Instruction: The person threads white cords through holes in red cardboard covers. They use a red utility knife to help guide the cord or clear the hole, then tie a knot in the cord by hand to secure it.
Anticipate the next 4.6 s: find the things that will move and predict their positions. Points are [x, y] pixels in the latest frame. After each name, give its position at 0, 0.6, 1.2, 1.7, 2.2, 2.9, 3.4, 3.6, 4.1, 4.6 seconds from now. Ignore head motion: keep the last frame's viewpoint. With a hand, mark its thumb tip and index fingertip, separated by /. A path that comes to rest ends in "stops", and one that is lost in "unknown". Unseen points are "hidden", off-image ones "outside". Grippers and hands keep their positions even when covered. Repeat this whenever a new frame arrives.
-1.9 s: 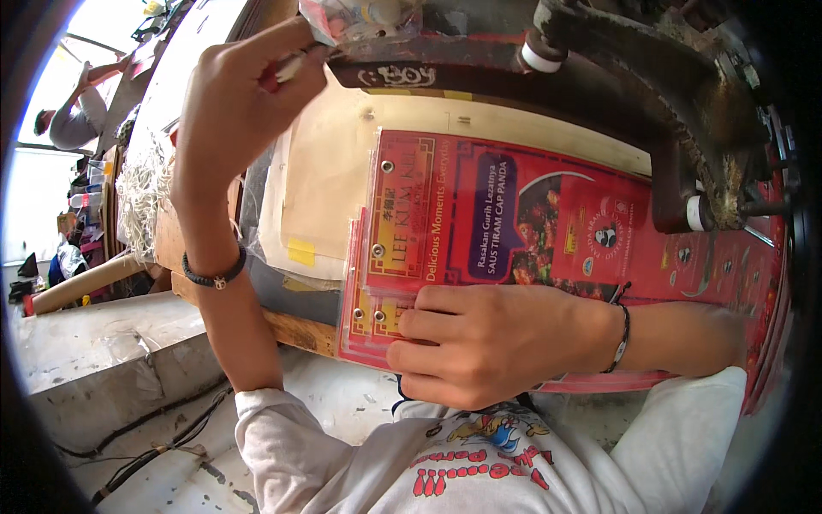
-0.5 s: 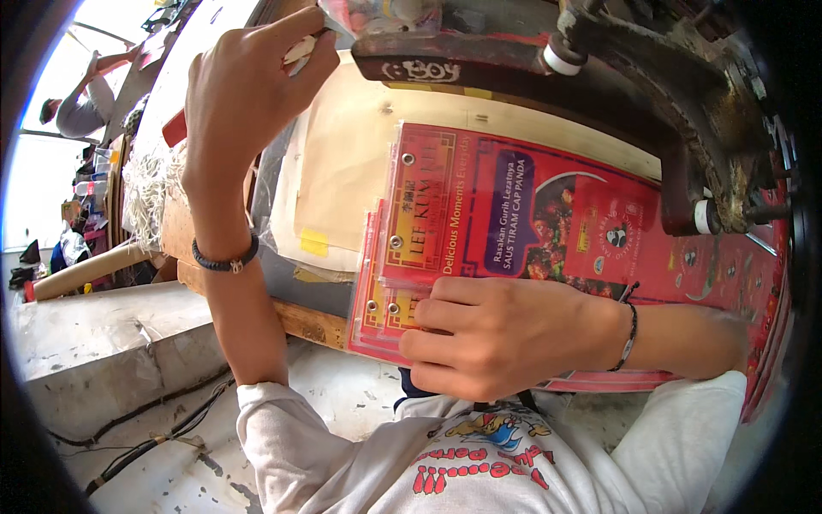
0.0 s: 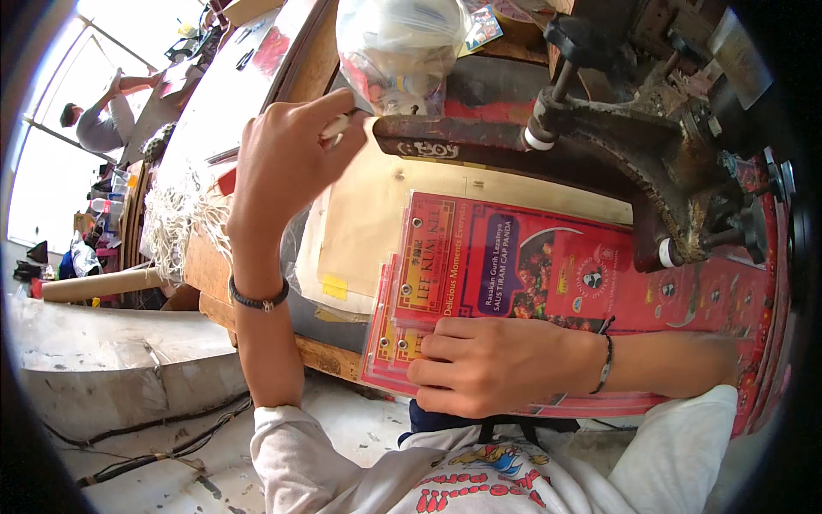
red utility knife: [289, 152] [304, 154] [305, 154] [300, 156] [297, 147] [287, 150] [298, 158] [311, 157] [297, 153] [285, 152]
left hand: [357, 119]/[342, 121] [362, 125]/[347, 130] [369, 128]/[357, 129] [374, 128]/[370, 118] [367, 111]/[352, 116] [351, 118]/[339, 119] [369, 116]/[359, 115] [377, 118]/[370, 117] [356, 111]/[354, 105] [355, 119]/[344, 122]

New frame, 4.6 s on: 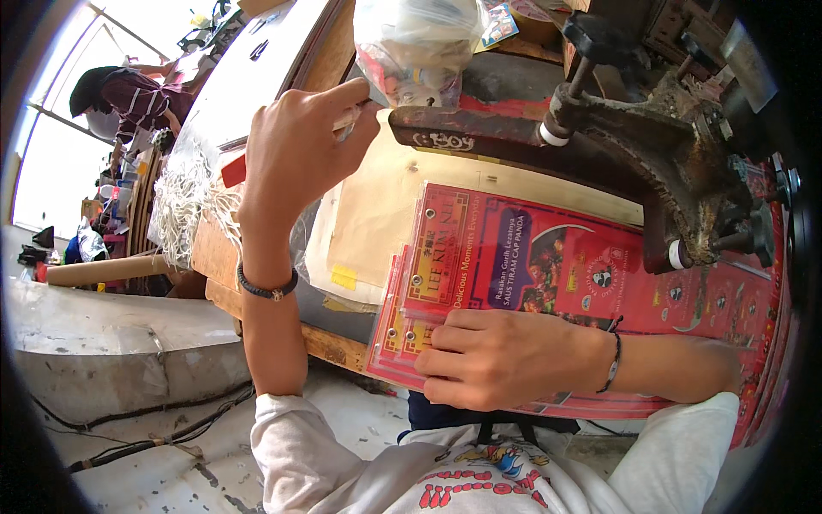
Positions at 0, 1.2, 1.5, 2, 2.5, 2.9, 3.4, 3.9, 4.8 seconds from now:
red utility knife: [298, 140] [313, 147] [333, 137] [344, 132] [339, 137] [332, 136] [343, 120] [352, 123] [332, 135]
left hand: [368, 110]/[357, 112] [375, 104]/[365, 113] [400, 102]/[385, 104] [412, 109]/[431, 83] [412, 113]/[415, 98] [410, 113]/[411, 100] [390, 87]/[394, 78] [400, 96]/[402, 83] [414, 115]/[406, 105]

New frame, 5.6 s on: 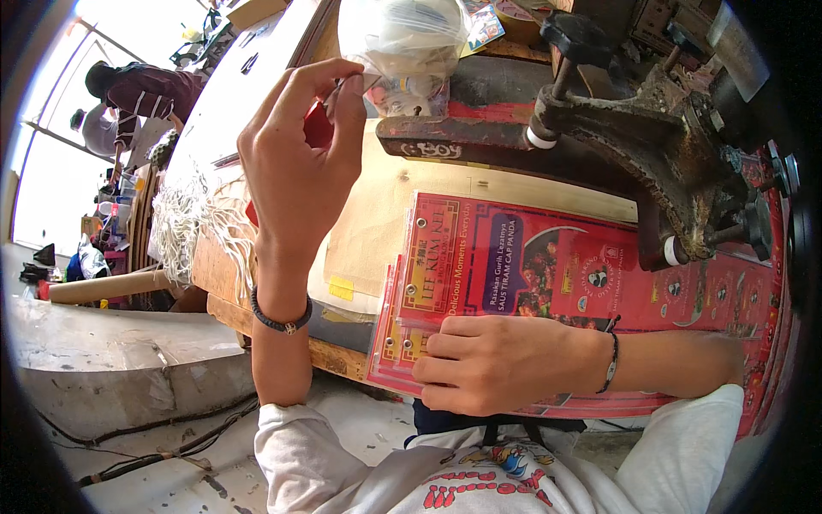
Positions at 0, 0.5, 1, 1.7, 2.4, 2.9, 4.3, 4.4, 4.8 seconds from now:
red utility knife: [317, 128] [327, 134] [326, 135] [331, 141] [346, 161] [361, 161] [286, 151] [285, 153] [297, 142]
left hand: [357, 84]/[349, 74] [392, 99]/[366, 89] [393, 100]/[367, 92] [435, 157]/[375, 100] [451, 212]/[372, 140] [439, 164]/[380, 146] [177, 95]/[292, 97] [175, 95]/[285, 93] [179, 106]/[302, 72]

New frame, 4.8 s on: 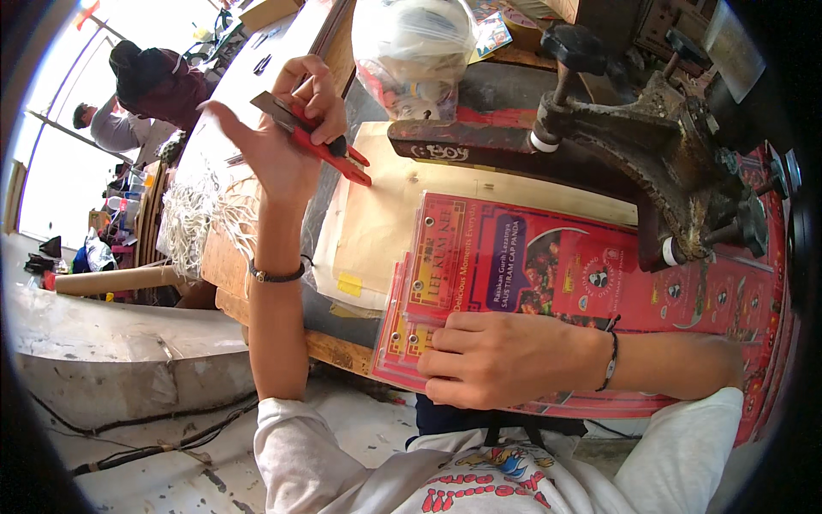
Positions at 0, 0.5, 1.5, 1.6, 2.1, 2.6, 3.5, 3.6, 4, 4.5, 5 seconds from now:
red utility knife: [312, 141] [369, 179] [352, 128] [323, 125] [307, 121] [323, 124] [287, 83] [288, 78] [293, 74] [299, 73] [304, 77]
left hand: [197, 102]/[318, 74] [362, 105]/[384, 100] [341, 145]/[332, 123] [326, 141]/[317, 124] [303, 135]/[295, 127] [317, 140]/[304, 130] [284, 87]/[287, 80] [284, 87]/[286, 81] [300, 84]/[289, 79] [296, 83]/[295, 86] [313, 90]/[306, 85]

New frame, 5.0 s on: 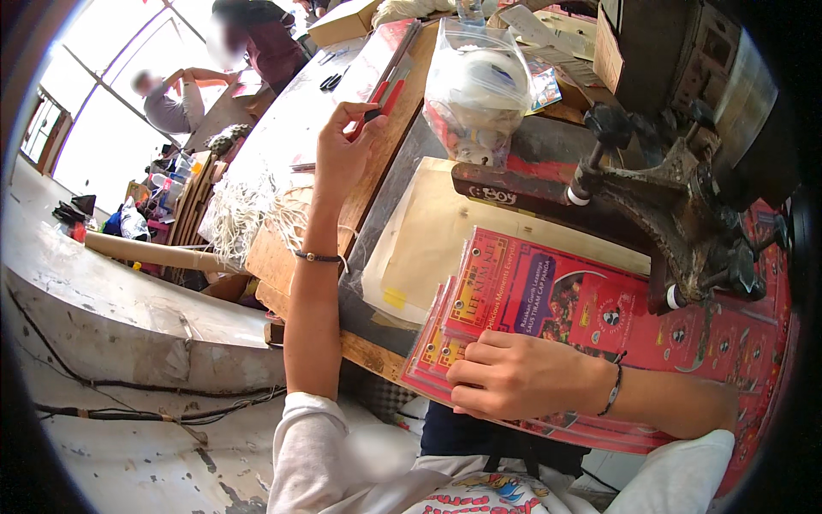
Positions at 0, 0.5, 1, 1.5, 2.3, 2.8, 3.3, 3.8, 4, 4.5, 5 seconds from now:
red utility knife: [379, 105] [385, 109] [386, 109] [380, 102] [397, 107] [373, 100] [365, 100] [362, 104] [367, 104] [357, 104] [372, 98]
left hand: [384, 119]/[377, 112] [391, 121]/[382, 111] [389, 120]/[384, 115] [383, 113]/[377, 104] [397, 121]/[392, 110] [379, 111]/[369, 104] [377, 109]/[357, 99] [380, 111]/[364, 117] [384, 111]/[369, 117] [372, 107]/[359, 120] [386, 113]/[371, 109]

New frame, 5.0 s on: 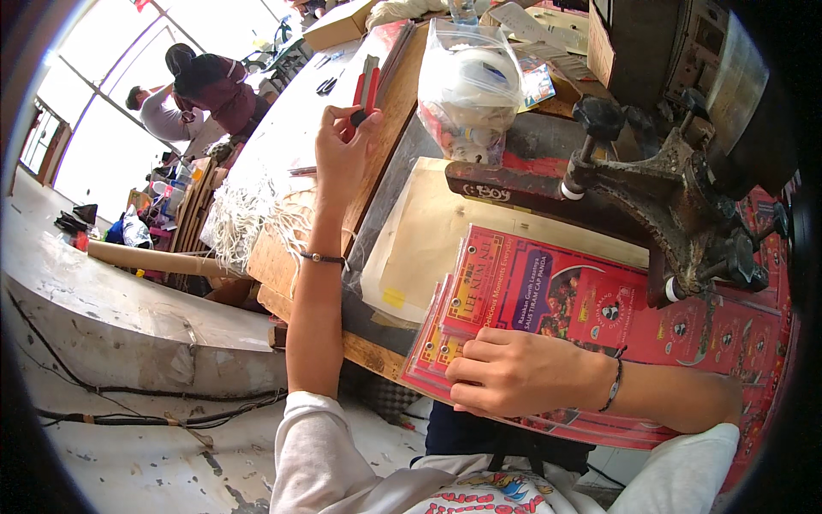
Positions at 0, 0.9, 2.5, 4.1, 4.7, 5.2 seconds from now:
red utility knife: [363, 100] [354, 112] [377, 108] [369, 114] stops
left hand: [378, 115]/[363, 111] [337, 111]/[344, 101] [363, 109]/[359, 111] [369, 115]/[353, 114] [366, 115]/[356, 116] [363, 116]/[357, 116]

